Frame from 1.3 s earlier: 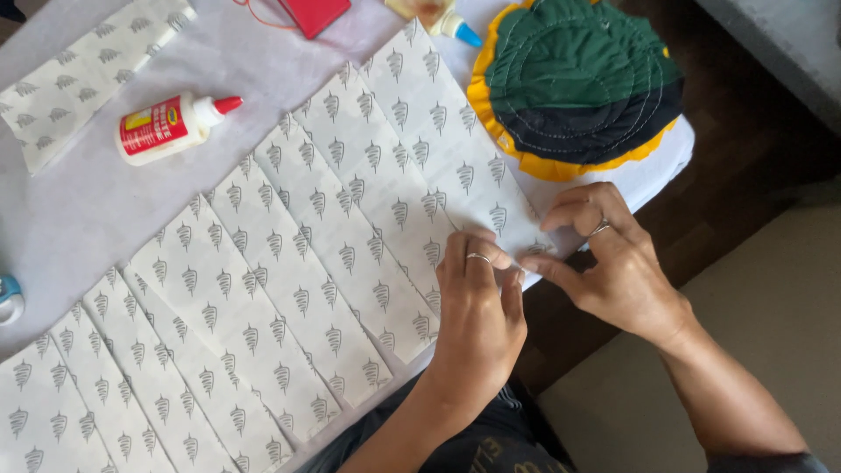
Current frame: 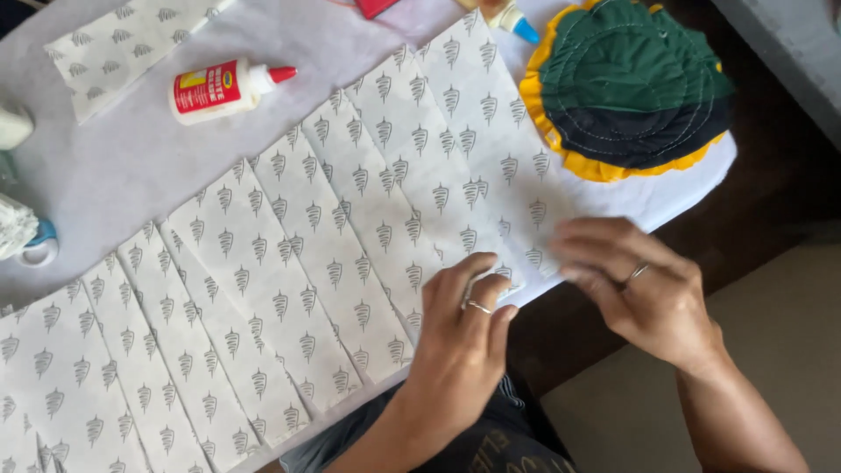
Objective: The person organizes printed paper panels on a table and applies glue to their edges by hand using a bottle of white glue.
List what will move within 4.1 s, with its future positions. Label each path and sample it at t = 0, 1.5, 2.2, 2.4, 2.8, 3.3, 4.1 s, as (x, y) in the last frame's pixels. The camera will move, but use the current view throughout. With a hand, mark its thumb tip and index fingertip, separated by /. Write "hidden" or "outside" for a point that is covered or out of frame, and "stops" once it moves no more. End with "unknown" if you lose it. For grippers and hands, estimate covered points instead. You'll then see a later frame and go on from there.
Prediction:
printed paper panel: (436, 177) (447, 180) (442, 186) (443, 189) (444, 189) stops
printed paper panel: (384, 210) (384, 210) (384, 210) (384, 210) (384, 210) (369, 219) (370, 220)
left hand: (512, 304)/(509, 286) (484, 307)/(487, 319) (468, 313)/(472, 305) (511, 302)/(478, 297) (471, 311)/(478, 306) (432, 349)/(423, 340) (421, 351)/(415, 351)
right hand: (562, 271)/(556, 247) (525, 290)/(524, 290) (519, 276)/(519, 264) (518, 278)/(512, 267) (487, 296)/(515, 261) (474, 339)/(458, 314) (465, 333)/(449, 320)

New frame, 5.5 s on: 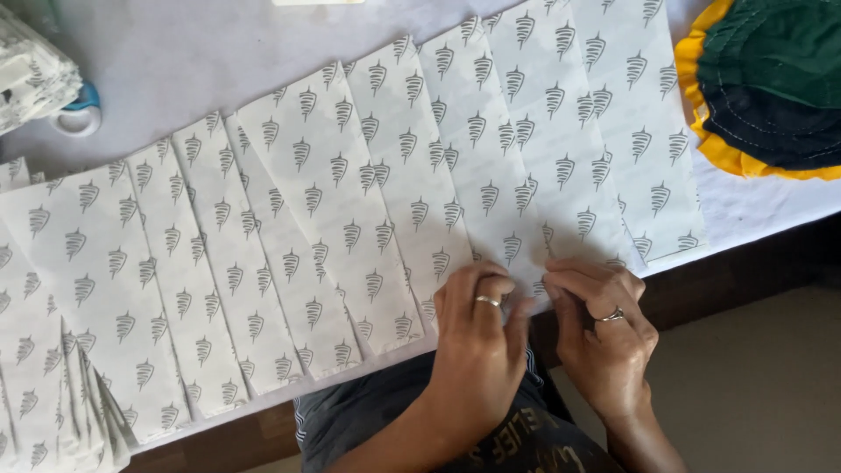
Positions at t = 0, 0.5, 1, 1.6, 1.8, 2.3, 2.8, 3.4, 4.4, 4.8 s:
left hand: (529, 295)/(514, 297) (503, 310)/(514, 306) (437, 347)/(436, 333) (433, 339)/(421, 339) (425, 347)/(436, 340) (438, 325)/(429, 358) (423, 328)/(433, 324) (426, 329)/(431, 312) (366, 363)/(354, 361) (359, 370)/(369, 366)
right hand: (553, 279)/(548, 280) (517, 291)/(546, 271) (483, 333)/(478, 302) (476, 332)/(470, 321) (484, 332)/(473, 323) (473, 317)/(480, 316) (476, 308)/(472, 303) (478, 306)/(470, 304) (410, 353)/(402, 341) (420, 352)/(408, 348)

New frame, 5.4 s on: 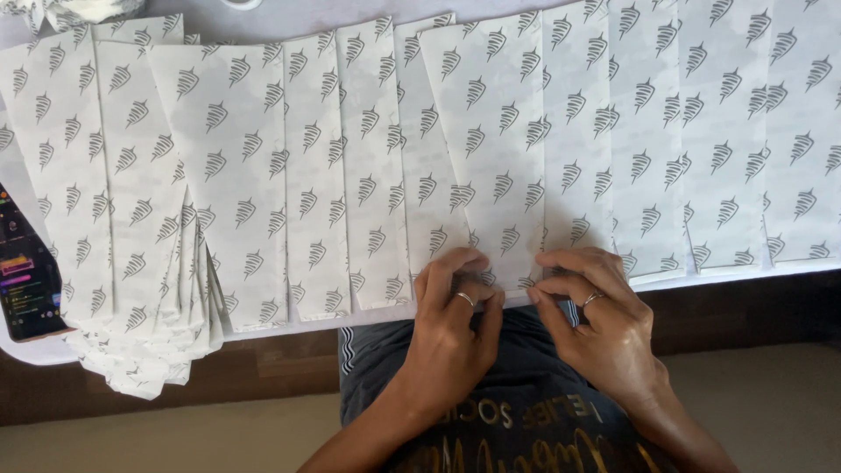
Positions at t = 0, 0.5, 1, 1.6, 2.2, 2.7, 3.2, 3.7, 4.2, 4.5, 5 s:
left hand: (498, 289)/(491, 295) (478, 289)/(488, 281) (481, 289)/(488, 285) (408, 308)/(411, 302) (411, 314)/(413, 304) (415, 321)/(421, 310) (424, 306)/(422, 303) (426, 299)/(414, 295) (447, 298)/(419, 290) (417, 299)/(416, 298) (415, 300)/(414, 298)
right hand: (535, 283)/(538, 290) (542, 278)/(539, 274) (507, 283)/(530, 264) (461, 301)/(455, 283) (461, 305)/(459, 296) (472, 305)/(465, 303) (464, 296)/(466, 297) (457, 284)/(468, 290) (470, 285)/(468, 288) (486, 283)/(477, 291) (484, 340)/(470, 343)

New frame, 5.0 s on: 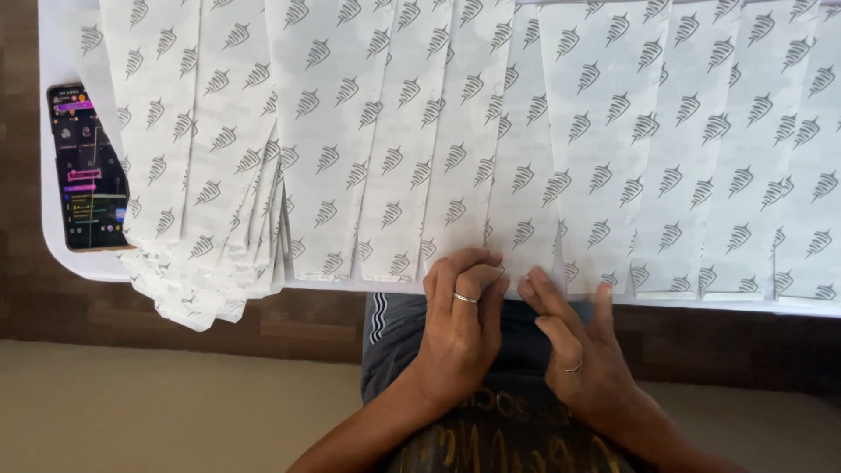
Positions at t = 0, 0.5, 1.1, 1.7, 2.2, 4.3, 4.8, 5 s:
left hand: (495, 278)/(498, 275) (496, 278)/(499, 278) (497, 277)/(501, 279) (509, 288)/(517, 277) outside outside unknown
right hand: (551, 331)/(540, 331) (556, 334)/(533, 330) (575, 333)/(552, 330) (632, 326)/(632, 300) outside unknown

